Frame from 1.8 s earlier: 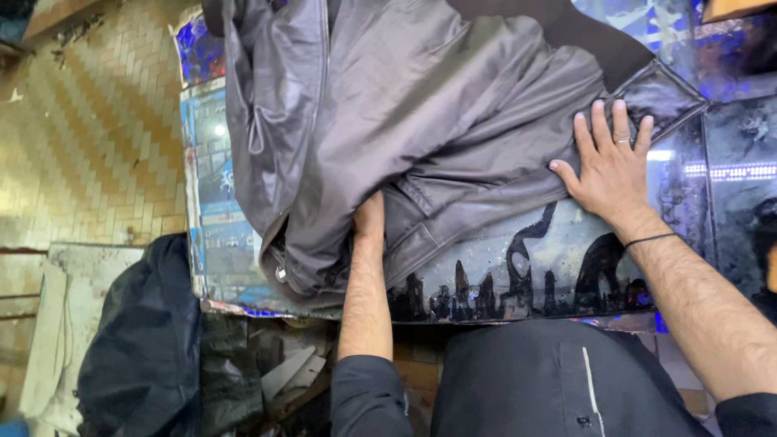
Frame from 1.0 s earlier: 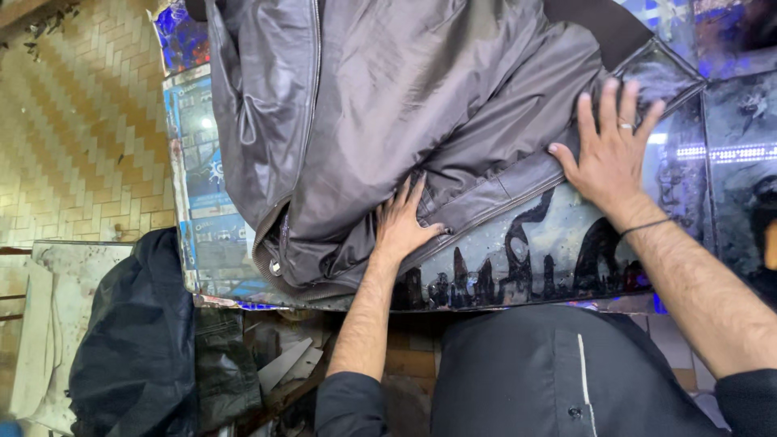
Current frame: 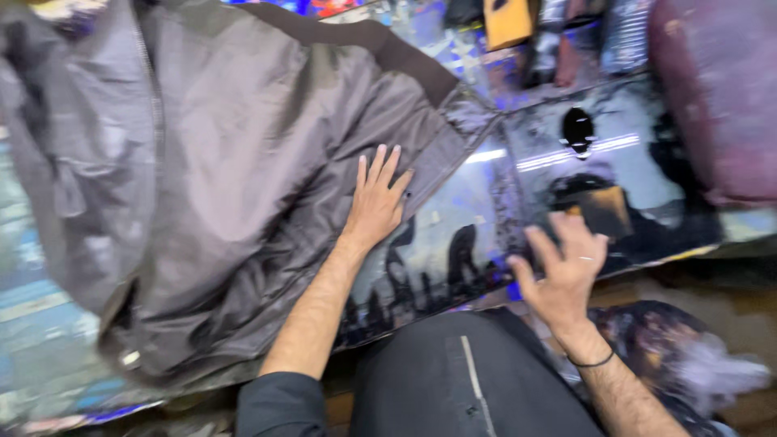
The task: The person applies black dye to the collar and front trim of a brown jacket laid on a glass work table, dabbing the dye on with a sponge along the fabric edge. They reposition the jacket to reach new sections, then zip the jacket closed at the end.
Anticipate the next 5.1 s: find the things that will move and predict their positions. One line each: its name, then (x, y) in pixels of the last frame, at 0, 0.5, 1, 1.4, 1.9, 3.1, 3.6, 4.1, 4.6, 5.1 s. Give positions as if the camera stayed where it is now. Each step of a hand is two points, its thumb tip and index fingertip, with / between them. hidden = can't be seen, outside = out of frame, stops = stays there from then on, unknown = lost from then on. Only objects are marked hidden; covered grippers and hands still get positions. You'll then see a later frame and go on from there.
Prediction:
dye-stained yellow sponge: (595, 211) (629, 188) (633, 209) (639, 219) (659, 157) (591, 225) (551, 243) (459, 245) (444, 205) (342, 138)
left hand: (402, 199)/(414, 169) (479, 173)/(485, 135) (489, 157)/(493, 119) (492, 160)/(499, 123) (497, 162)/(503, 127) (440, 168)/(453, 147) (399, 211)/(406, 170) (356, 245)/(371, 208) (324, 192)/(337, 163) (309, 182)/(314, 125)
right hand: (509, 261)/(526, 229) (612, 198)/(631, 180) (619, 213)/(625, 197) (627, 224)/(627, 209) (645, 191)/(654, 165) (600, 235)/(577, 221) (550, 246)/(542, 222) (449, 244)/(456, 222) (430, 209)/(442, 197) (338, 159)/(336, 142)

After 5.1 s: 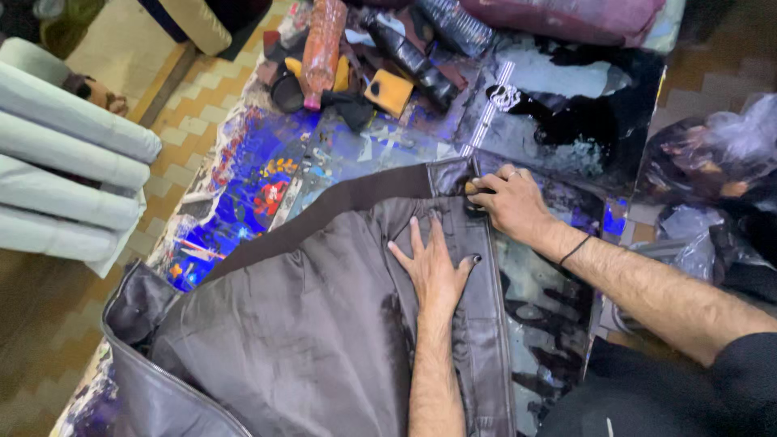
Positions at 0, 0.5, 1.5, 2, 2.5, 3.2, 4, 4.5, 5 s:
dye-stained yellow sponge: (477, 192) (479, 207) (472, 212) (462, 194) (484, 190) (488, 208) (474, 211) (488, 249) (492, 292)
left hand: (473, 263)/(431, 217) (473, 261)/(431, 215) (474, 259)/(431, 211) (475, 260)/(432, 211) (475, 259)/(431, 209) (444, 254)/(447, 229) (443, 250)/(445, 232) (448, 252)/(450, 232) (453, 279)/(454, 246)
right hand: (481, 215)/(465, 207) (494, 223)/(477, 223) (476, 221)/(466, 208) (469, 202)/(457, 194) (488, 213)/(477, 203) (494, 233)/(481, 226) (487, 237)/(474, 233) (502, 261)/(487, 256) (511, 286)/(494, 283)

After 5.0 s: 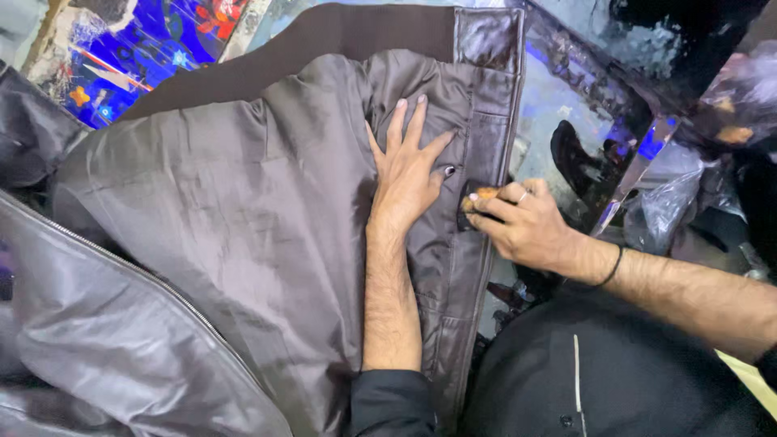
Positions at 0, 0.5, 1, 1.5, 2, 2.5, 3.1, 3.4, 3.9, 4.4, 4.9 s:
dye-stained yellow sponge: (481, 202) (475, 207) (510, 145) (494, 147) (496, 113) (532, 150) outside outside outside (725, 76) (518, 236)
left hand: (441, 178)/(453, 137) (442, 176)/(453, 136) (449, 174)/(456, 133) (449, 178)/(456, 137) (452, 169)/(457, 136) (470, 116)/(462, 75) (459, 21)/outside (469, 21)/outside (545, 204)/(530, 165) (505, 238)/(506, 214) (484, 273)/(474, 238)
right hand: (503, 198)/(487, 191) (495, 220)/(476, 210) (510, 191)/(497, 178) (526, 168)/(499, 157) (521, 123)/(501, 115) (555, 160)/(542, 151) outside outside outside (712, 96)/(711, 75) (540, 239)/(528, 230)

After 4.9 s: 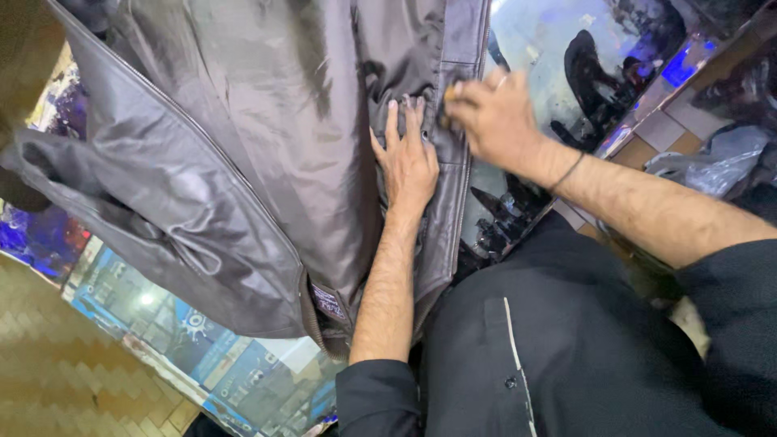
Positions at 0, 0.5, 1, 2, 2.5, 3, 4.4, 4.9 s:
dye-stained yellow sponge: (454, 104) (447, 58) (462, 62) (461, 103) (449, 118) (463, 163) outside outside
left hand: (426, 145)/(415, 102) (416, 146)/(400, 104) (420, 147)/(408, 111) (417, 178)/(409, 141) (413, 179)/(397, 142) (434, 199)/(406, 145) (483, 145)/(438, 104) (485, 129)/(440, 84)
right hand: (475, 111)/(463, 98) (452, 79)/(440, 68) (464, 83)/(452, 75) (468, 131)/(459, 124) (461, 147)/(449, 146) (483, 160)/(461, 160) (514, 8)/(494, 9) outside

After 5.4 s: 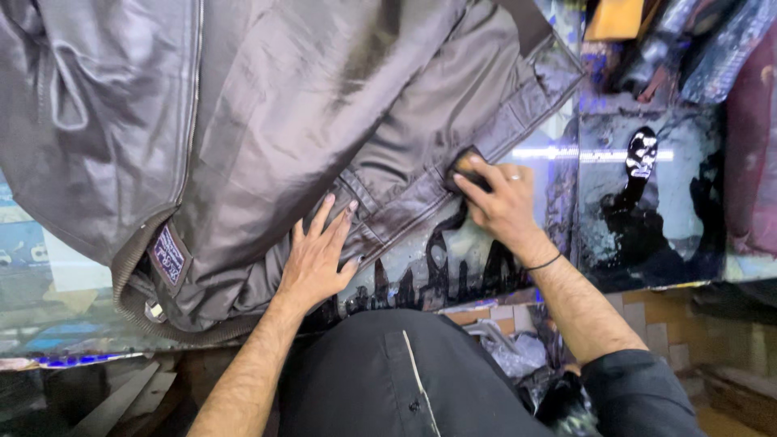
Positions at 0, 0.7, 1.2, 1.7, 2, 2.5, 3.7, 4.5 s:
dye-stained yellow sponge: (467, 169) (574, 145) (549, 108) (485, 196) (451, 200) (399, 211) (248, 291) (283, 285)
left hand: (354, 263)/(351, 208) (267, 305)/(250, 247) (267, 308)/(249, 249) (262, 310)/(246, 250) (254, 313)/(235, 254) (229, 316)/(213, 260) (178, 338)/(182, 287) (263, 314)/(271, 274)
right hand: (488, 169)/(483, 161) (561, 162)/(564, 150) (543, 124)/(543, 112) (496, 200)/(495, 188) (453, 210)/(453, 200) (408, 215)/(409, 205) (252, 305)/(242, 297) (306, 297)/(297, 286)

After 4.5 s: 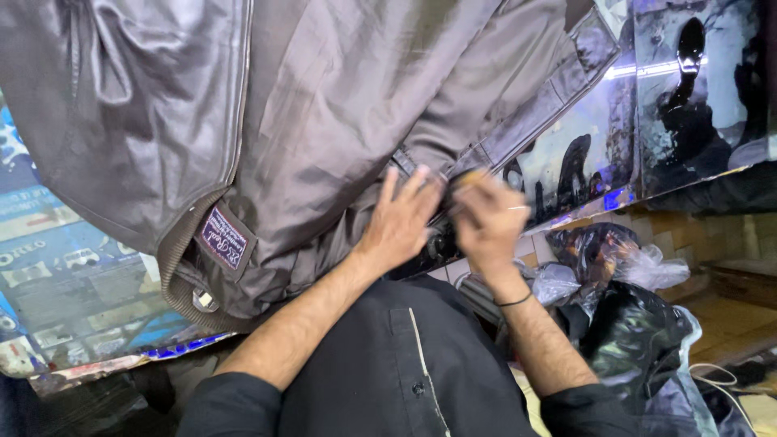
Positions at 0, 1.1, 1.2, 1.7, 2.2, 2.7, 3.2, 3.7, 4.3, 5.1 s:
brown leather jacket: (297, 115) (297, 115) (297, 115) (297, 115) (297, 115) (350, 71) (345, 68) (368, 94) outside (243, 82)
dye-stained yellow sponge: (466, 188) (594, 96) (613, 82) (746, 73) (752, 112) stops
left hand: (424, 232)/(441, 185) (450, 230)/(450, 163) (453, 229)/(455, 162) (466, 219)/(477, 185) (434, 240)/(436, 221) (475, 252)/(478, 229) (298, 229)/(234, 203) (250, 225)/(236, 230) unknown
right hand: (473, 203)/(471, 191) (573, 118)/(573, 106) (583, 103)/(591, 93) (707, 91)/(728, 72) (641, 150)/(652, 135) (486, 203)/(466, 208) (461, 219)/(438, 215) (464, 199)/(444, 204) outside (514, 34)/outside

